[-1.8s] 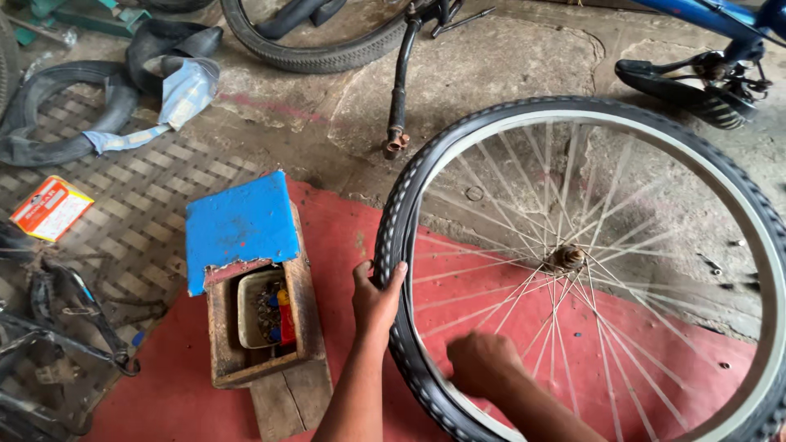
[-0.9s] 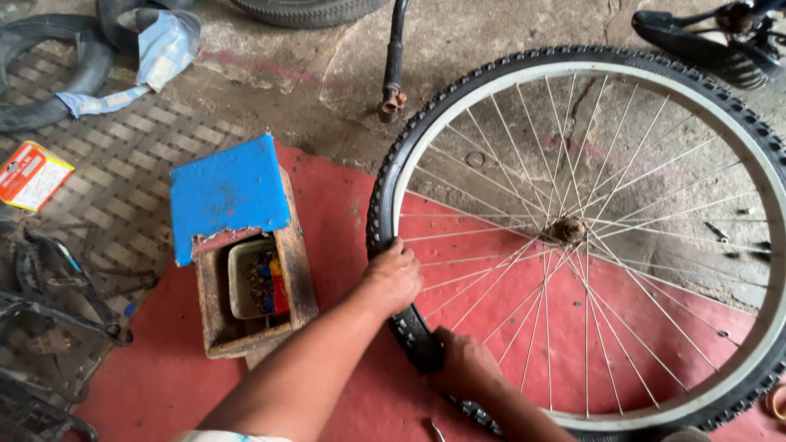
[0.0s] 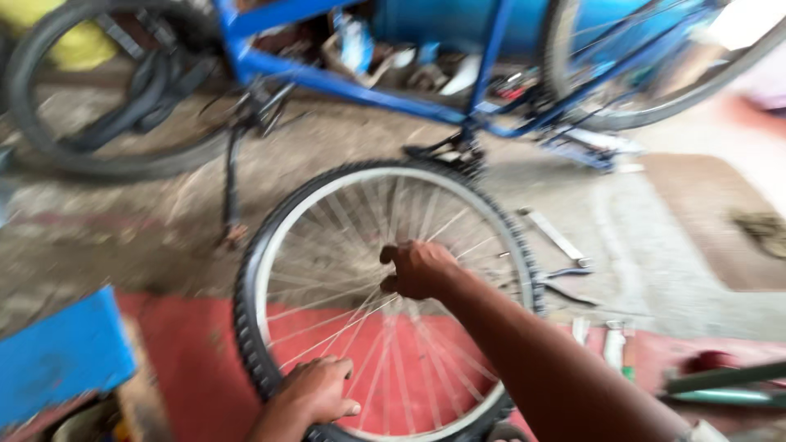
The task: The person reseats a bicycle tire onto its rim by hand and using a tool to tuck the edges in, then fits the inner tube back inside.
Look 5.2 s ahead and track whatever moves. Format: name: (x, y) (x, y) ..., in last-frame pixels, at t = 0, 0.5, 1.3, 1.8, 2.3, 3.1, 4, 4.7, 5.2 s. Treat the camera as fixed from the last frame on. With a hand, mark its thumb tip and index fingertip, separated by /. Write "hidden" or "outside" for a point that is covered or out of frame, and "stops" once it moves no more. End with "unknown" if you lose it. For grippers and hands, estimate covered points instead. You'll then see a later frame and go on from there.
bicycle wheel with knobby black tire: (388, 301) (353, 286) stops
left hand: (355, 411)/(346, 375) (364, 269)/(344, 233) (337, 224)/(321, 205) (346, 238)/(328, 221) (323, 227)/(303, 213) (323, 221)/(305, 205) (322, 221)/(302, 205) (323, 219)/(305, 204) (324, 209)/(308, 190)
right hand: (384, 290)/(388, 260) (362, 243)/(364, 205) (435, 9)/outside (370, 93)/(384, 39) (370, 176)/(377, 151) (363, 181)/(371, 157) (363, 180)/(371, 157) (361, 181)/(369, 159) (369, 182)/(372, 161)

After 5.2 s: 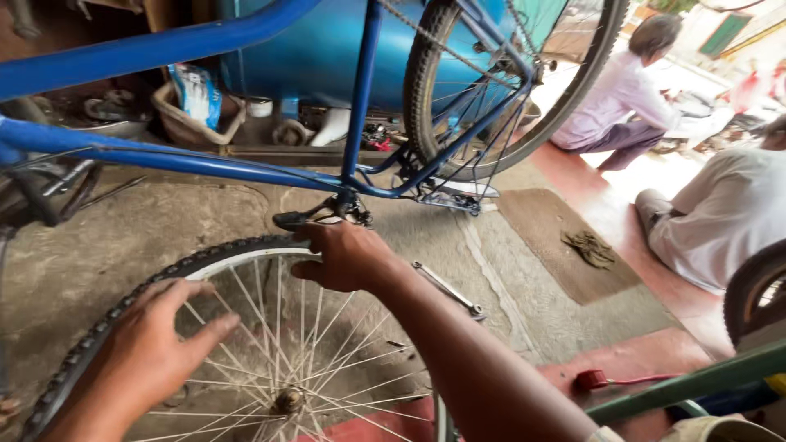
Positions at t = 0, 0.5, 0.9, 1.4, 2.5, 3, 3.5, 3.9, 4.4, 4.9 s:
bicycle wheel with knobby black tire: (264, 393) (264, 393) (264, 393) (264, 393) (264, 393) (331, 377) (354, 365) (351, 344) (332, 339) (329, 343)
flat metal tire lever: hidden hidden hidden hidden hidden (539, 371) (394, 250) (261, 319) (206, 359) hidden
left hand: (234, 319)/(203, 292) (258, 314)/(229, 283) (268, 295)/(224, 242) (277, 309)/(237, 260) (317, 361)/(281, 330) outside outside/(191, 412) outside (194, 382)/(136, 399) (173, 395)/(163, 389)
right hand: (295, 271)/(293, 241) (310, 266)/(302, 220) (313, 251)/(319, 202) (350, 192)/(397, 108) (519, 353)/(536, 355) (516, 364)/(526, 371) (401, 257)/(405, 256) (277, 322)/(279, 322) (222, 359)/(223, 355) (158, 384)/(149, 394)

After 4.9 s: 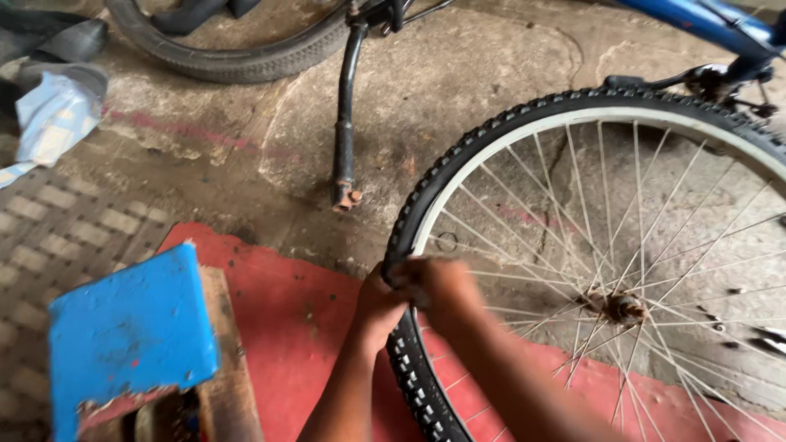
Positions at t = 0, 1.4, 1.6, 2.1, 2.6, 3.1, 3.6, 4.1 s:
bicycle wheel with knobby black tire: (608, 307) (562, 355) (563, 366) (627, 359) (723, 332) outside outside outside
flat metal tire lever: hidden (635, 304) (683, 362) (677, 379) outside hidden hidden hidden
left hand: (420, 282)/(408, 270) (516, 418)/(470, 393) outside/(477, 398) outside/(535, 420) outside unknown
right hand: (408, 264)/(398, 270) (643, 332)/(639, 338) (691, 377)/(682, 373) (677, 391)/(664, 385) (760, 371)/(730, 363) unknown

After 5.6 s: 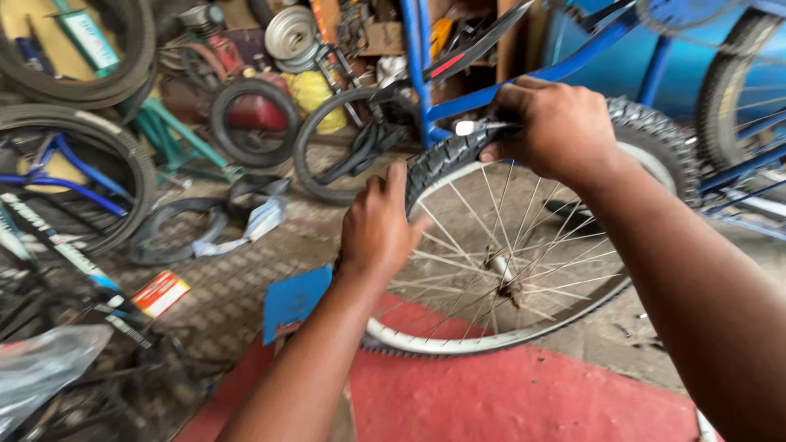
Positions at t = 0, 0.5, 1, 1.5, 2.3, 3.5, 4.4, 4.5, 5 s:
bicycle wheel with knobby black tire: (516, 239) (523, 235) (506, 233) (520, 240) (512, 240) (515, 232) (512, 226) (507, 223) (500, 227)
flat metal tire lever: (485, 126) (438, 193) (398, 249) (408, 240) (402, 279) (379, 243) (463, 120) (502, 127) (409, 243)
left hand: (429, 219)/(396, 166) (392, 215)/(375, 158) (407, 217)/(390, 162) (395, 217)/(370, 163) (396, 230)/(379, 166) (429, 217)/(435, 180) (400, 209)/(363, 162) (379, 204)/(354, 157) (391, 216)/(372, 159)
right hand: (482, 159)/(497, 107) (439, 228)/(425, 253) (409, 230)/(387, 245) (406, 248)/(396, 263) (393, 270)/(376, 289) (386, 246)/(374, 254) (461, 138)/(456, 112) (478, 132)/(465, 112) (394, 246)/(383, 241)

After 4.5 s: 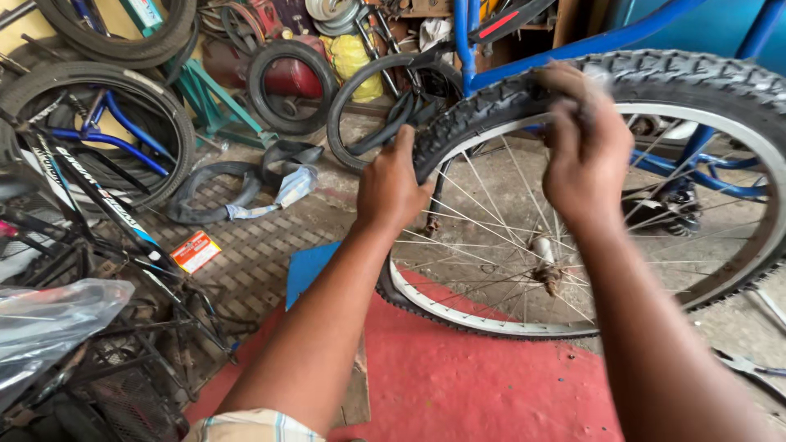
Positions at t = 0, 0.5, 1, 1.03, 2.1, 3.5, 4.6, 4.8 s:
bicycle wheel with knobby black tire: (577, 209) (566, 212) (552, 209) (548, 211) (557, 216) (572, 210) (514, 228) (521, 218)
flat metal tire lever: (589, 96) (456, 223) (452, 225) (452, 226) hidden (443, 221) (488, 214) (483, 217)
left hand: (429, 179)/(407, 126) (441, 192)/(427, 129) (446, 197)/(423, 133) (445, 198)/(423, 133) (423, 192)/(404, 136) (463, 174)/(415, 135) (446, 191)/(431, 185) (435, 195)/(422, 186)
right hand: (559, 100)/(545, 76) (440, 225)/(429, 218) (428, 234)/(418, 224) (427, 236)/(417, 225) (448, 260)/(459, 261) (446, 234)/(437, 217) (478, 219)/(454, 229) (478, 228)/(455, 238)

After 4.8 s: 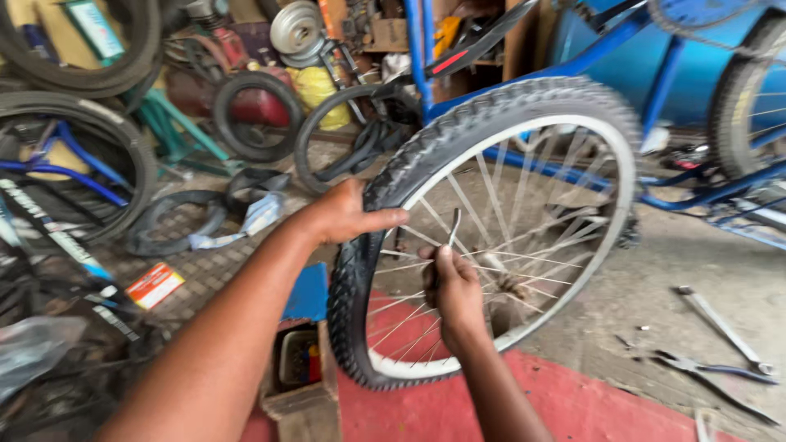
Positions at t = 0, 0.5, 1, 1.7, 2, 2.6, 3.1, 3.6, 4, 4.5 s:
bicycle wheel with knobby black tire: (485, 239) (532, 244) (499, 240) (520, 240) (532, 236) (542, 231) (539, 234) (542, 245) (581, 250) (548, 248)
flat metal tire lever: (451, 238) (407, 288) (382, 279) (392, 279) (423, 261) (444, 231) (423, 229) (432, 235) hidden hidden
left hand: (401, 219)/(390, 209) (379, 232)/(350, 191) (391, 236)/(353, 194) (384, 231)/(361, 205) (393, 232)/(373, 195) (415, 235)/(394, 188) (431, 240)/(411, 200) (393, 226)/(408, 227) (518, 195)/(471, 176) (499, 187)/(448, 182)
right hand: (446, 250)/(424, 260) (401, 292)/(392, 305) (377, 289)/(369, 281) (401, 287)/(398, 293) (433, 271)/(425, 278) (450, 248)/(443, 226) (427, 230)/(420, 222) (415, 220)/(407, 222) (403, 235)/(396, 218) (342, 256)/(339, 242)

